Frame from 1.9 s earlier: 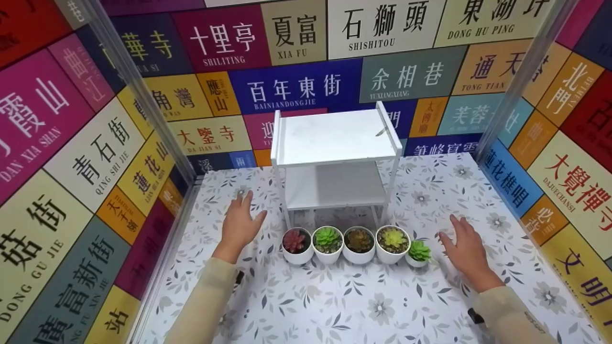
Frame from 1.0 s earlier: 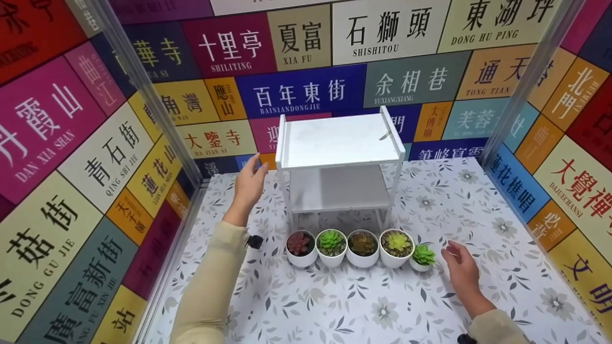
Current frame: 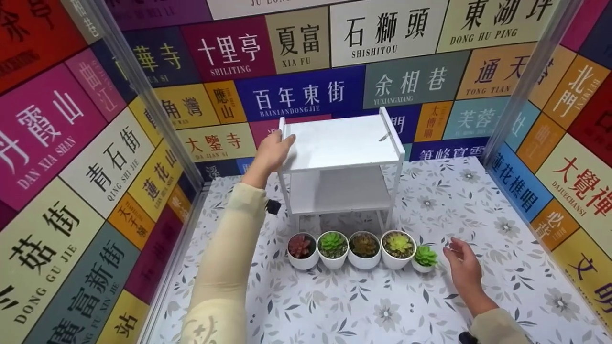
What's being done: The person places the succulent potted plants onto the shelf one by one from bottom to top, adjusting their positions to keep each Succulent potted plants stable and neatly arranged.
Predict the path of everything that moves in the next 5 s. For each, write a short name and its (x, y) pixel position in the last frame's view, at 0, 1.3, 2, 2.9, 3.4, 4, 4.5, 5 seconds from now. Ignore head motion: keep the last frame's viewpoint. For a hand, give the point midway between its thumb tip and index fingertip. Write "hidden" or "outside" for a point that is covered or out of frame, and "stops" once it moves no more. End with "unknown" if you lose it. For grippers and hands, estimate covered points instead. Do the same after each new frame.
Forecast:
right hand: (454, 238) (452, 242) (438, 248) (431, 255) (431, 255) (429, 254) (429, 255) (435, 252)

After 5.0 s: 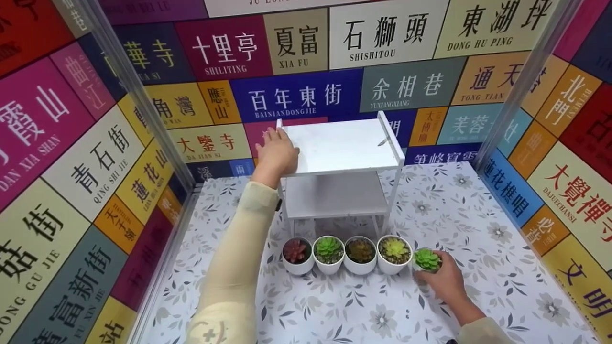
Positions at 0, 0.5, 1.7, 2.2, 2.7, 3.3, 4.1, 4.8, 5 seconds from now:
small green succulent in a small white pot: (427, 262) (432, 257) (431, 246) (422, 241) (411, 237) (403, 236) (397, 232) (394, 223) (393, 220)
right hand: (430, 257) (436, 253) (435, 241) (426, 237) (416, 232) (407, 231) (400, 227) (398, 218) (397, 215)

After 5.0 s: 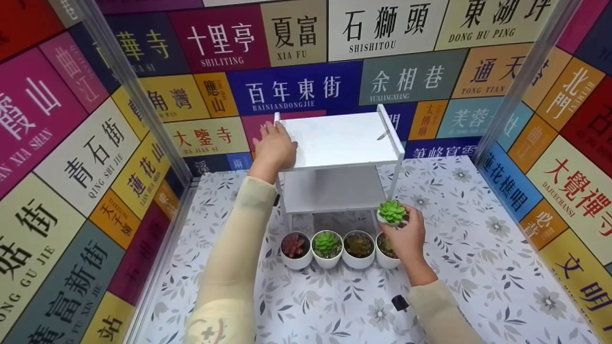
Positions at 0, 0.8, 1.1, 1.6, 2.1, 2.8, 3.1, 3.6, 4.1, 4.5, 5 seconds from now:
small green succulent in a small white pot: (392, 214) (384, 209) (381, 208) (379, 206) (379, 205) (377, 202) (376, 201) (375, 197) (375, 193) stops
right hand: (396, 210) (388, 204) (384, 203) (383, 202) (383, 202) (382, 201) (382, 200) (384, 199) (384, 198) (386, 200) (392, 207)

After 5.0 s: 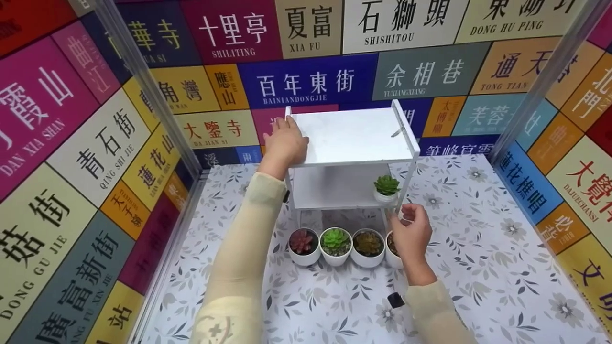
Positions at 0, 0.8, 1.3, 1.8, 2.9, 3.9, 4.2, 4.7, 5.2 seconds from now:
yellow-green succulent in a white pot: (393, 249) (393, 249) (393, 249) (393, 249) (393, 249) (408, 247) stops
right hand: (404, 206) (416, 219) (421, 224) (424, 229) (419, 238) (415, 242) (415, 243) (412, 244) (410, 245)

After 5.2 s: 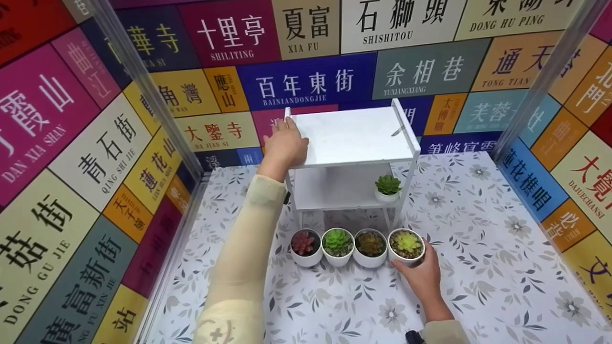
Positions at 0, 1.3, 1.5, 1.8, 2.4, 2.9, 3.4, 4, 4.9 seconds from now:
yellow-green succulent in a white pot: (406, 247) (407, 248) (408, 248) (409, 247) (412, 243) (412, 240) (409, 237) (403, 233) (387, 224)
right hand: (412, 245) (413, 246) (414, 247) (416, 246) (418, 241) (417, 239) (415, 236) (409, 232) (394, 223)

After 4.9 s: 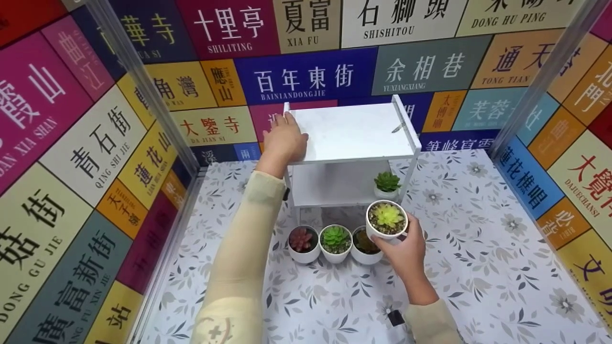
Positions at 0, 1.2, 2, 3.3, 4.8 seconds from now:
yellow-green succulent in a white pot: (386, 221) (376, 207) (374, 205) (368, 198) (364, 194)
right hand: (393, 220) (383, 205) (381, 202) (375, 197) (371, 194)

